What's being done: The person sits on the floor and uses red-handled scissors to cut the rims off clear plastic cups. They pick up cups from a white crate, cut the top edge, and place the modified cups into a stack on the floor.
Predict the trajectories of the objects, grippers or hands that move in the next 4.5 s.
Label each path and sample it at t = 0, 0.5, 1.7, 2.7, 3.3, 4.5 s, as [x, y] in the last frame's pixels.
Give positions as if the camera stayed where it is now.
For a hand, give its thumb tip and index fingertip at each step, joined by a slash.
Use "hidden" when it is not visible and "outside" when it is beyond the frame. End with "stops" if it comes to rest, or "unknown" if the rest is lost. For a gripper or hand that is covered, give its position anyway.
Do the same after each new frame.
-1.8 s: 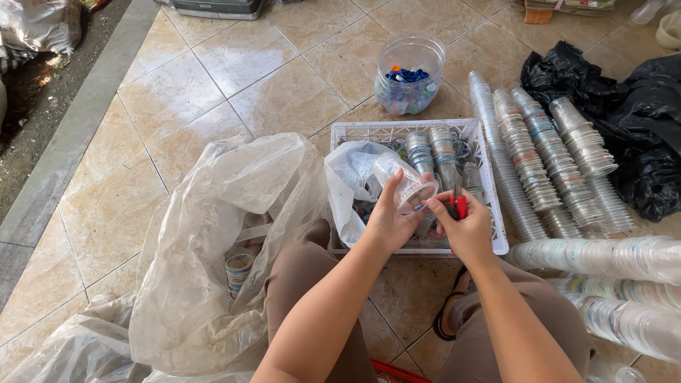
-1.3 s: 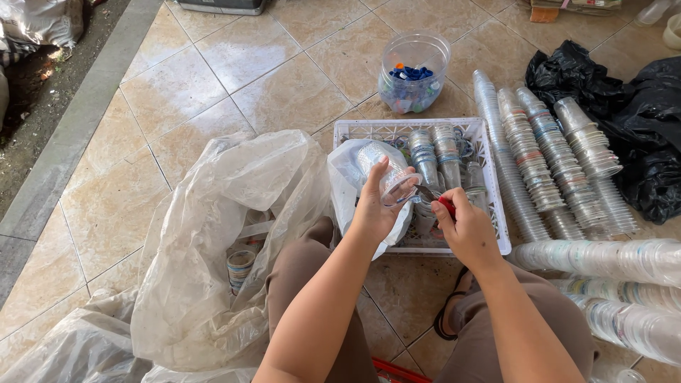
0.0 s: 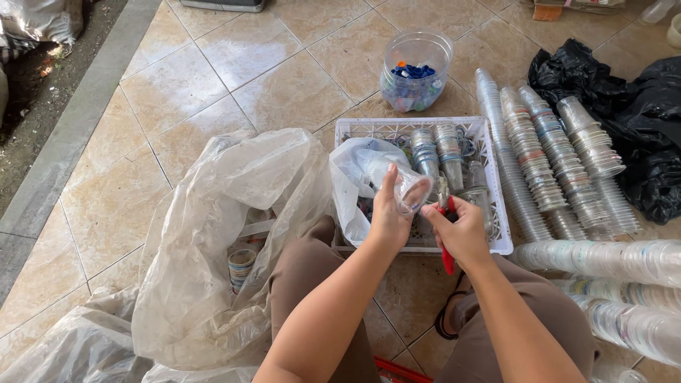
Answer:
red-handled cutter: [446, 229] [426, 227] [419, 217] [425, 244] [424, 246] [414, 226]
clear plastic cup: [400, 183] [371, 176] [383, 173] [382, 171] [385, 172] [381, 180]
left hand: [387, 165]/[399, 176] [331, 160]/[366, 166] [391, 164]/[386, 160] [389, 159]/[385, 167] [384, 161]/[403, 163] [370, 160]/[384, 159]
right hand: [426, 210]/[430, 214] [402, 203]/[406, 202] [413, 207]/[409, 228] [409, 212]/[406, 233] [408, 215]/[403, 231] [395, 207]/[396, 210]

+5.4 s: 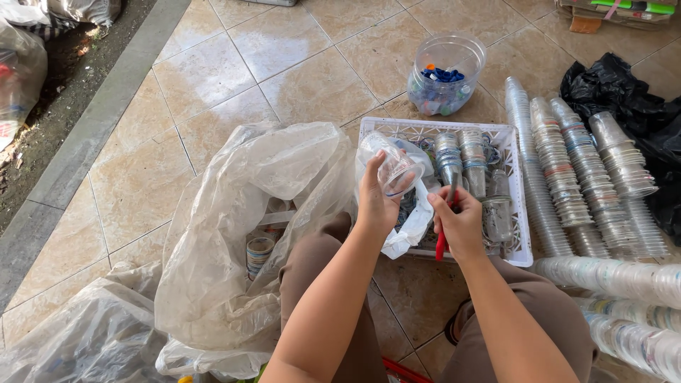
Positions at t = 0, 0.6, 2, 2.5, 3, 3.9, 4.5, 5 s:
red-handled cutter: [446, 221] [437, 211] [440, 208] [439, 208] [442, 212] [446, 211] [443, 218] [454, 252]
clear plastic cup: [392, 169] [417, 173] [415, 173] [415, 173] [416, 171] [422, 168] [413, 174] [421, 175]
left hand: [379, 151]/[385, 150] [399, 158]/[417, 169] [418, 160]/[401, 150] [414, 156]/[401, 154] [420, 157]/[406, 155] [417, 155]/[400, 155] [403, 165]/[400, 156] [414, 167]/[404, 150]
right hand: [431, 195]/[435, 200] [417, 211]/[418, 206] [437, 202]/[438, 207] [434, 202]/[433, 212] [433, 204]/[429, 217] [446, 208]/[442, 216] [439, 211]/[436, 225] [441, 219]/[428, 229]

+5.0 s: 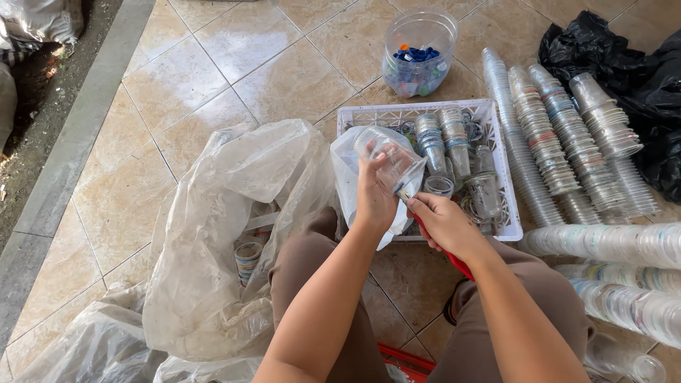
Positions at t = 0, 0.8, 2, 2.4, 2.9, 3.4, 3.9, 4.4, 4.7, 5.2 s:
red-handled cutter: [434, 236] [435, 238] [429, 217] [438, 216] [434, 199] [421, 199] [426, 202] [417, 200] [415, 202] [413, 209]
clear plastic cup: [392, 163] [391, 155] [396, 164] [358, 164] [367, 162] [381, 166] [387, 169] [372, 164] [381, 169] [384, 170]
left hand: [382, 156]/[373, 139] [391, 152]/[371, 137] [381, 151]/[398, 145] [322, 148]/[361, 137] [345, 154]/[363, 133] [371, 149]/[360, 137] [376, 151]/[366, 143] [360, 146]/[353, 140] [367, 150]/[361, 146] [368, 151]/[361, 145]
right hand: [417, 205]/[406, 216] [413, 197]/[412, 217] [405, 195]/[404, 195] [415, 182]/[410, 177] [425, 190]/[423, 200] [408, 197]/[424, 202] [412, 195]/[426, 206] [406, 195]/[418, 209] [403, 199]/[415, 212] [404, 202]/[407, 222]

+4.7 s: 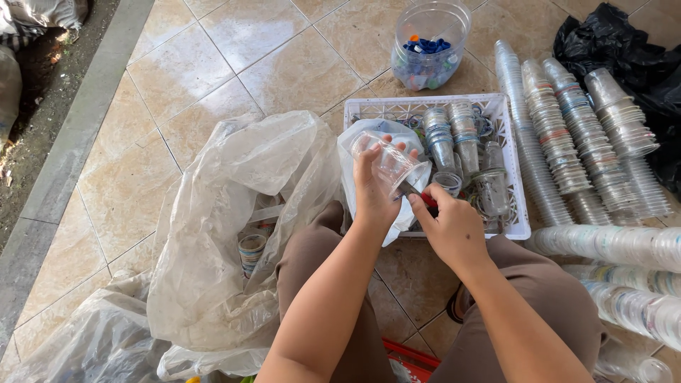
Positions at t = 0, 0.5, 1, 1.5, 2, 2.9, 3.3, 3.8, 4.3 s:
red-handled cutter: [426, 198] [424, 205] [425, 226] [427, 210] [423, 208] [437, 227] [424, 221] [419, 215] [427, 210]
clear plastic cup: [392, 164] [394, 165] [396, 164] [385, 158] [391, 160] [375, 160] [380, 165] stops
left hand: [378, 144]/[371, 139] [379, 145]/[371, 138] [387, 142]/[376, 133] [371, 143]/[366, 135] [377, 139]/[365, 129] [360, 140]/[350, 133] [367, 147]/[355, 140] [359, 148]/[354, 143] [364, 149]/[344, 141]
right hand: [414, 195]/[425, 209] [414, 198]/[417, 218] [416, 204]/[414, 224] [423, 190]/[416, 202] [410, 197]/[409, 214] [409, 196]/[410, 197] [398, 201]/[399, 201] [393, 199]/[393, 194] [401, 185]/[406, 183]

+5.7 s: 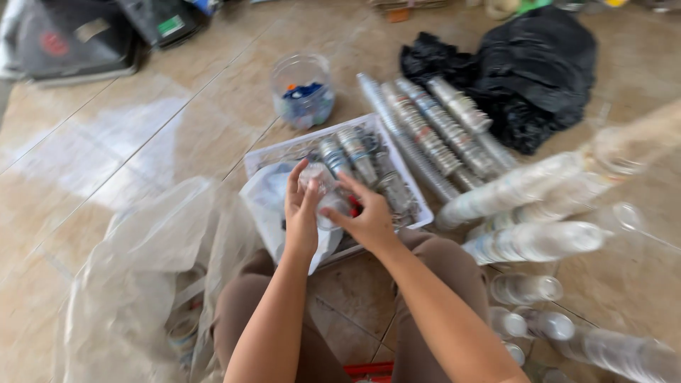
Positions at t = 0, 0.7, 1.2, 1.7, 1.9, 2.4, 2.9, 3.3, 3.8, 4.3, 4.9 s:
red-handled cutter: [353, 206] [622, 262] [562, 258] [579, 271] [584, 260] [570, 258] [564, 254] [577, 253] [594, 270] [455, 227] [361, 190]
clear plastic cup: [325, 191] [633, 233] [559, 234] [561, 243] [564, 244] [546, 244] [544, 244] [549, 249] stops
left hand: [314, 183]/[304, 161] [288, 185]/[296, 180] [288, 187]/[294, 181] [285, 186]/[290, 181] [284, 187]/[288, 182] [285, 188]/[290, 184] [285, 189]/[288, 183] [285, 188]/[288, 183] [270, 188]/[275, 183] [275, 192]/[280, 184] [366, 219]/[357, 213]
right hand: [321, 215]/[338, 174] [581, 235]/[660, 235] [524, 238]/[568, 235] [544, 245]/[610, 240] [552, 232]/[586, 221] [542, 235]/[556, 230] [533, 233]/[553, 226] [537, 232]/[576, 224] [576, 229]/[597, 234] [448, 193]/[454, 188] [348, 164]/[346, 164]

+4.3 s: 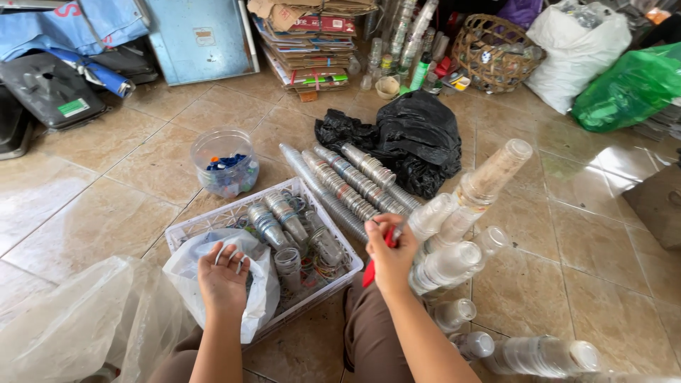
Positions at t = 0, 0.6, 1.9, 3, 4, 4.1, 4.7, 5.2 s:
red-handled cutter: [380, 253] [297, 240] [307, 253] [338, 213] [286, 249] [286, 250] [281, 230] [297, 236]
clear plastic cup: [288, 267] [288, 267] [297, 269] [308, 224] [246, 262] [246, 263] [247, 259] [246, 273]
left hand: [212, 253]/[217, 245] [306, 265]/[296, 262] [238, 264]/[237, 254] [302, 252]/[265, 230] [269, 278]/[237, 236] [267, 284]/[237, 240] [265, 271]/[239, 228] [264, 287]/[246, 246]
right hand: [369, 226]/[373, 222] [282, 218]/[281, 218] [305, 251]/[311, 252] [323, 218]/[329, 220] [271, 244]/[260, 242] [270, 247]/[261, 245] [270, 241]/[274, 230] [274, 242]/[280, 235]

